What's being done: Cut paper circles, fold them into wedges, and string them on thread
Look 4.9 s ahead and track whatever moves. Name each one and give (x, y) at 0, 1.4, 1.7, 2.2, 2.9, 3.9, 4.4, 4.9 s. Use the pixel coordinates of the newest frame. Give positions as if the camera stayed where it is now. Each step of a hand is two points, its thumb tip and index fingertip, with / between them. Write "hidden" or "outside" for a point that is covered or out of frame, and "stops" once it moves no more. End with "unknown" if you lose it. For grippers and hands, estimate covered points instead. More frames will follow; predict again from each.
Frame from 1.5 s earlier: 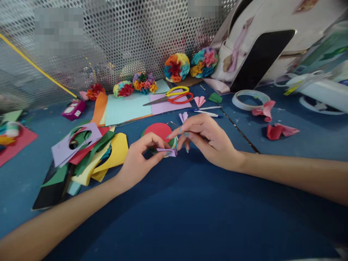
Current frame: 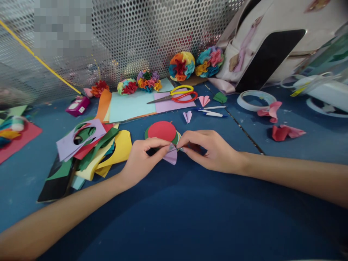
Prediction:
lilac folded paper wedge: (171, 156) (174, 157) (177, 160) (176, 165) (181, 164) (182, 162) (180, 158) (179, 159)
left hand: (170, 147)/(175, 148) (173, 150)/(170, 155) (178, 154)/(174, 155) (173, 151)/(174, 164) (173, 155)/(173, 163) (180, 162)/(175, 160) (174, 152)/(175, 158) (174, 153)/(170, 159)
right hand: (184, 147)/(180, 151) (181, 146)/(179, 149) (182, 146)/(183, 152) (182, 147)/(185, 152) (180, 148)/(182, 152) (182, 153)/(183, 159) (181, 148)/(182, 153) (180, 152)/(181, 156)

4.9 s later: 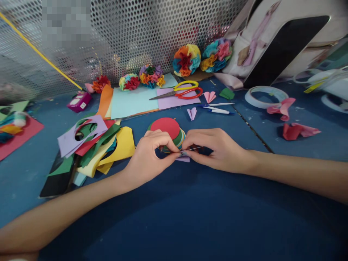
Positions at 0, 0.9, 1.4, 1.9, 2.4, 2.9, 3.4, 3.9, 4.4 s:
right hand: (185, 150)/(185, 154) (186, 145)/(185, 152) (186, 149)/(184, 154) (189, 146)/(185, 152) (187, 147)/(186, 153) (188, 149)/(187, 152) (188, 149)/(187, 154) (192, 143)/(191, 147) (203, 109)/(202, 119)

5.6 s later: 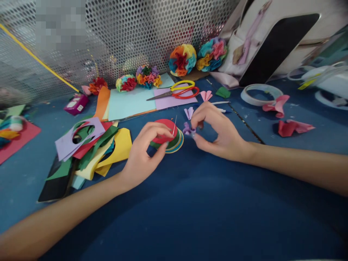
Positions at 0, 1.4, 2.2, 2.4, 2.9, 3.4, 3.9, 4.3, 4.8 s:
lilac folded paper wedge: (189, 130) (191, 122) (192, 117) stops
red paper circle: (164, 130) (166, 131) (165, 135) (175, 147) (175, 158) (179, 165) (184, 156) stops
left hand: (165, 142)/(172, 138) (162, 138)/(166, 122) (153, 132)/(171, 113) (165, 139)/(175, 123) (167, 144)/(178, 136) (178, 217)/(195, 213) (179, 191)/(197, 189) (180, 190)/(195, 184) (179, 190)/(195, 184)
right hand: (190, 134)/(193, 133) (192, 120)/(192, 121) (194, 121)/(192, 119) (198, 138)/(193, 125) (191, 169)/(188, 173) (186, 166)/(188, 171) (187, 142)/(188, 147) (187, 141)/(193, 149) (187, 142)/(193, 150)

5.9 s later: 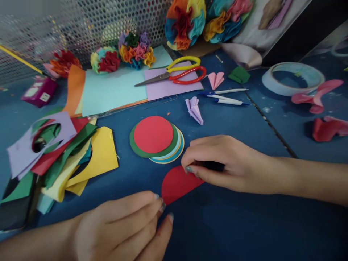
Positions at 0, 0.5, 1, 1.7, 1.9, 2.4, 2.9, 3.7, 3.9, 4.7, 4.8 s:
red paper circle: (181, 183) (186, 181) (189, 178) (185, 188) (183, 191) (178, 186) (177, 173) (176, 170) stops
left hand: (177, 242)/(191, 212) (178, 216)/(185, 194) (188, 206)/(201, 185) (179, 187)/(172, 172) (178, 192)/(167, 189) (170, 202)/(166, 184) (160, 199)/(171, 181) (162, 199)/(178, 187) (161, 199)/(177, 187) (158, 197)/(176, 184) (163, 203)/(175, 185)
right hand: (190, 166)/(192, 177) (190, 166)/(191, 176) (194, 150)/(190, 157) (185, 185)/(180, 171) (187, 196)/(186, 184) (193, 204)/(199, 195) (188, 177)/(195, 183) (184, 183)/(195, 180) (183, 182)/(192, 178) (185, 180)/(190, 179) (186, 180)/(190, 179)

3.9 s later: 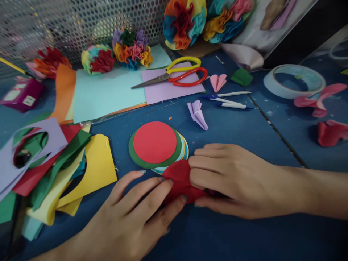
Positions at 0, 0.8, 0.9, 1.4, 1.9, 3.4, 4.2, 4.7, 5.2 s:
red paper circle: (182, 182) (181, 181) (181, 182) (182, 181) (195, 186) (185, 210) (186, 211) (186, 212) (189, 214)
left hand: (167, 217)/(184, 200) (164, 214)/(182, 197) (169, 222)/(181, 199) (176, 247)/(185, 211) (191, 253)/(207, 205) (164, 195)/(191, 187) (166, 201)/(196, 196) (162, 198)/(195, 193) (159, 197)/(194, 195)
right hand: (192, 198)/(200, 191) (193, 195)/(198, 191) (194, 195)/(197, 192) (191, 194)/(205, 191) (197, 171)/(198, 175) (221, 231)/(214, 213) (220, 215)/(219, 209) (218, 198)/(219, 204) (252, 212)/(220, 201)

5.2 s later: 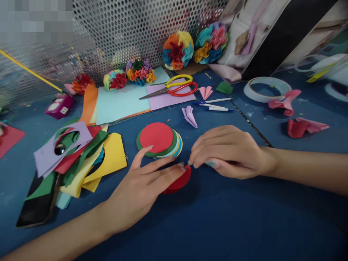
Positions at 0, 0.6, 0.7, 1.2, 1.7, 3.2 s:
red paper circle: (179, 180) (184, 179) (185, 180) (186, 175) (186, 174) (181, 175)
left hand: (159, 175)/(185, 172) (177, 191)/(186, 177) (176, 191)/(187, 179) (178, 195)/(188, 183) (181, 208)/(189, 187) (185, 217)/(190, 184)
right hand: (209, 162)/(199, 169) (199, 163)/(199, 172) stops

